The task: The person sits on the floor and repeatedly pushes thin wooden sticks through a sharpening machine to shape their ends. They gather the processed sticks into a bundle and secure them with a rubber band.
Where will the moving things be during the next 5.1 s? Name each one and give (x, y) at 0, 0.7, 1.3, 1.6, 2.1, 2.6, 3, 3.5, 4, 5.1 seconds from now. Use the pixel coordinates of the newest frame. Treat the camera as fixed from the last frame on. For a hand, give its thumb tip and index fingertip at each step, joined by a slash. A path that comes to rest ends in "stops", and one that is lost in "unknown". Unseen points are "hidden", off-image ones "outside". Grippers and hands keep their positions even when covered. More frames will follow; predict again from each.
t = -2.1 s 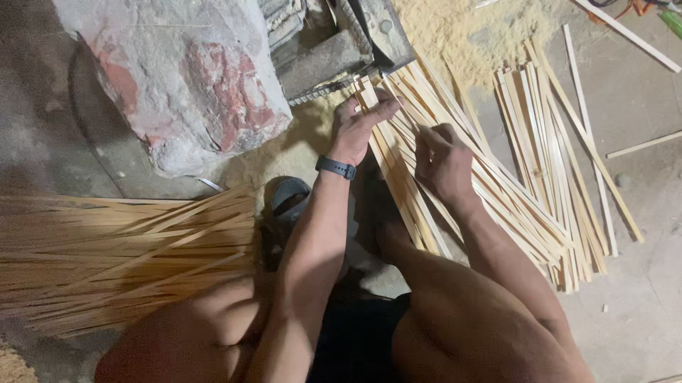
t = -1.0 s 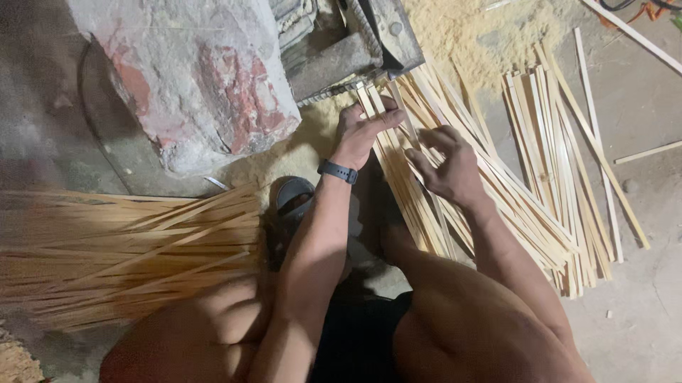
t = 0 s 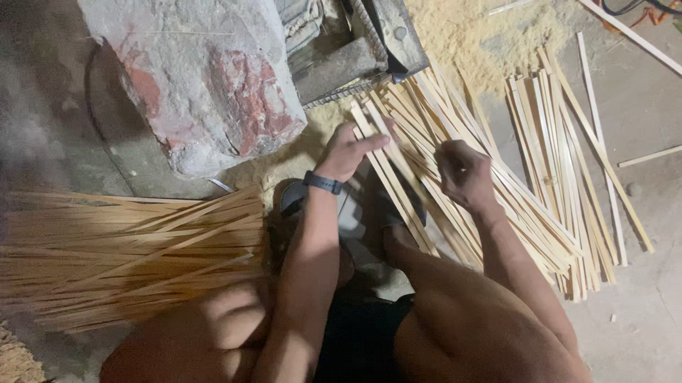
bundle of thin wooden sticks: (399, 181) (402, 172) (396, 179) (393, 177) (400, 179) (404, 178) (405, 180) (405, 181) (400, 181) (412, 184)
left hand: (384, 143)/(385, 125) (394, 109)/(393, 103) (382, 112)/(387, 105) (387, 131)/(395, 115) (399, 121)/(398, 115) (390, 132)/(390, 116) (396, 127)/(395, 118) (397, 123)/(399, 108) (391, 123)/(378, 114) (402, 121)/(398, 111)
right hand: (438, 153)/(434, 149) (436, 132)/(432, 121) (428, 124)/(423, 110) (415, 111)/(411, 106) (432, 139)/(430, 137) (418, 112)/(416, 112) (425, 146)/(422, 139) (425, 133)/(422, 120) (402, 99)/(406, 97) (431, 144)/(432, 136)

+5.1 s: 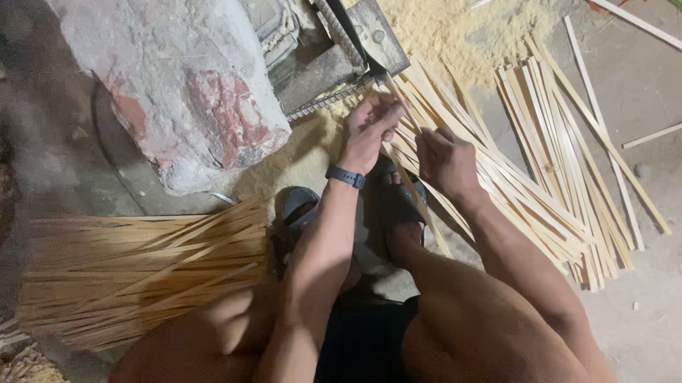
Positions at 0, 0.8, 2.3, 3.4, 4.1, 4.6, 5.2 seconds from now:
bundle of thin wooden sticks: (407, 181) (412, 147) hidden hidden hidden hidden hidden
bundle of thin wooden sticks: (555, 168) (555, 168) (555, 168) hidden (439, 165) (413, 187) (408, 183)
left hand: (390, 120)/(386, 110) (393, 119)/(393, 113) (436, 133)/(427, 125) (463, 170)/(488, 141) (421, 124)/(430, 103) (395, 134)/(394, 129) (377, 120)/(383, 112)
right hand: (420, 140)/(420, 132) (417, 138)/(416, 130) (522, 140)/(623, 87) unknown

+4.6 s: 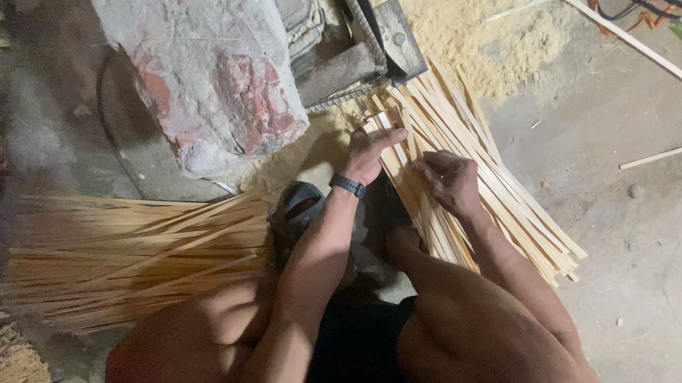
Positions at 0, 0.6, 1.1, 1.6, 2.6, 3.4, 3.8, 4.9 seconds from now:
left hand: (400, 138)/(400, 133) (384, 123)/(389, 115) (385, 115)/(389, 111) (390, 120)/(397, 114) (394, 123)/(397, 118) (392, 122)/(395, 116) (388, 122)/(394, 116) (389, 122)/(392, 121)
right hand: (417, 163)/(418, 157) (428, 134)/(425, 133) (400, 100)/(407, 109) (420, 120)/(420, 125) (426, 146)/(423, 141) (425, 140)/(421, 141) (411, 109)/(408, 106) (420, 123)/(418, 120)

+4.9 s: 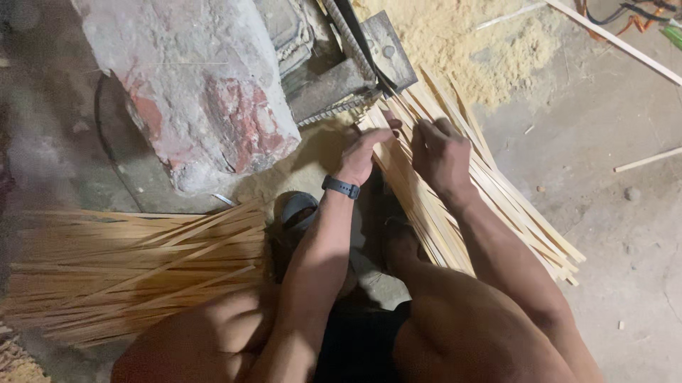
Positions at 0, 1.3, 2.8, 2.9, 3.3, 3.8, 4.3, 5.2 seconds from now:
left hand: (385, 131)/(388, 129) (390, 129)/(390, 121) (389, 132)/(356, 132) (387, 130)/(355, 132) (387, 126)/(367, 122) (383, 127)/(371, 114) (388, 127)/(391, 120) (385, 131)/(365, 113)
right hand: (414, 132)/(412, 128) (428, 154)/(428, 146) (421, 147)/(417, 142) (412, 128)/(414, 132) (420, 137)/(420, 130) (400, 119)/(399, 120) (418, 137)/(416, 138) (407, 117)/(402, 107)

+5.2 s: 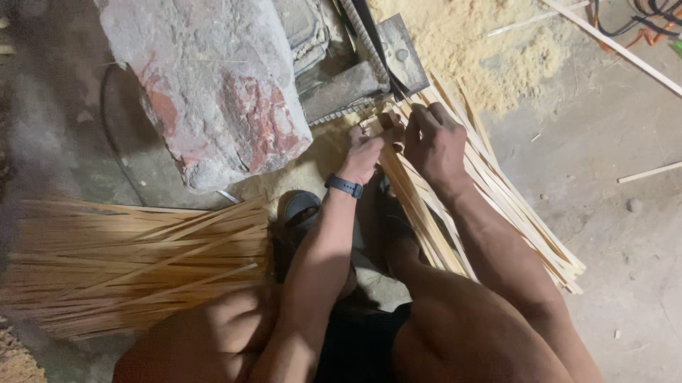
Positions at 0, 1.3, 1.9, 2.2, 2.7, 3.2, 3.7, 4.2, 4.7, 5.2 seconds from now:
left hand: (391, 134)/(371, 115) (396, 133)/(391, 130) (394, 131)/(390, 122) (394, 136)/(396, 125) (401, 134)/(388, 129) (398, 131)/(396, 127) (396, 142)/(394, 126) (400, 136)/(380, 128) (394, 134)/(377, 127) (395, 130)/(389, 119)
right hand: (416, 122)/(412, 112) (424, 158)/(425, 148) (427, 143)/(429, 134) (421, 140)/(421, 141) (433, 164)/(437, 147) (418, 127)/(414, 124) (410, 127)/(407, 126) (426, 163)/(425, 157) (430, 144)/(427, 135) (412, 116)/(410, 112)

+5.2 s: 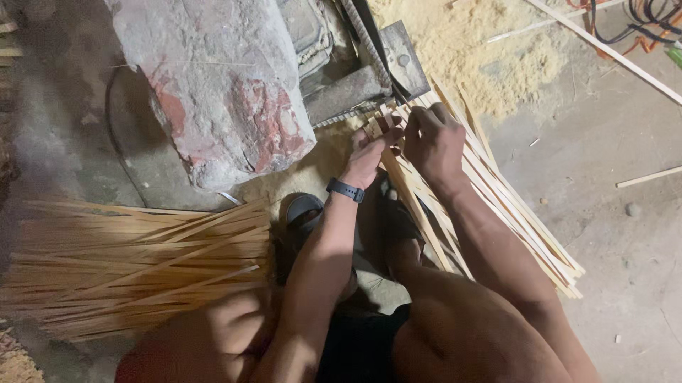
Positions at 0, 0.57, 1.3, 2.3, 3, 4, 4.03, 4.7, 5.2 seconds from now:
left hand: (396, 134)/(390, 124) (398, 147)/(402, 129) (399, 136)/(392, 128) (390, 142)/(384, 126) (391, 142)/(378, 124) (393, 135)/(392, 127) (396, 135)/(395, 127) (401, 139)/(392, 124) (398, 133)/(400, 123)
right hand: (413, 121)/(411, 116) (430, 138)/(429, 150) (423, 147)/(421, 144) (414, 130)/(413, 129) (415, 126)/(414, 125) (425, 134)/(421, 132) (431, 142)/(428, 137) (425, 141)/(424, 133) (424, 138)/(420, 135)

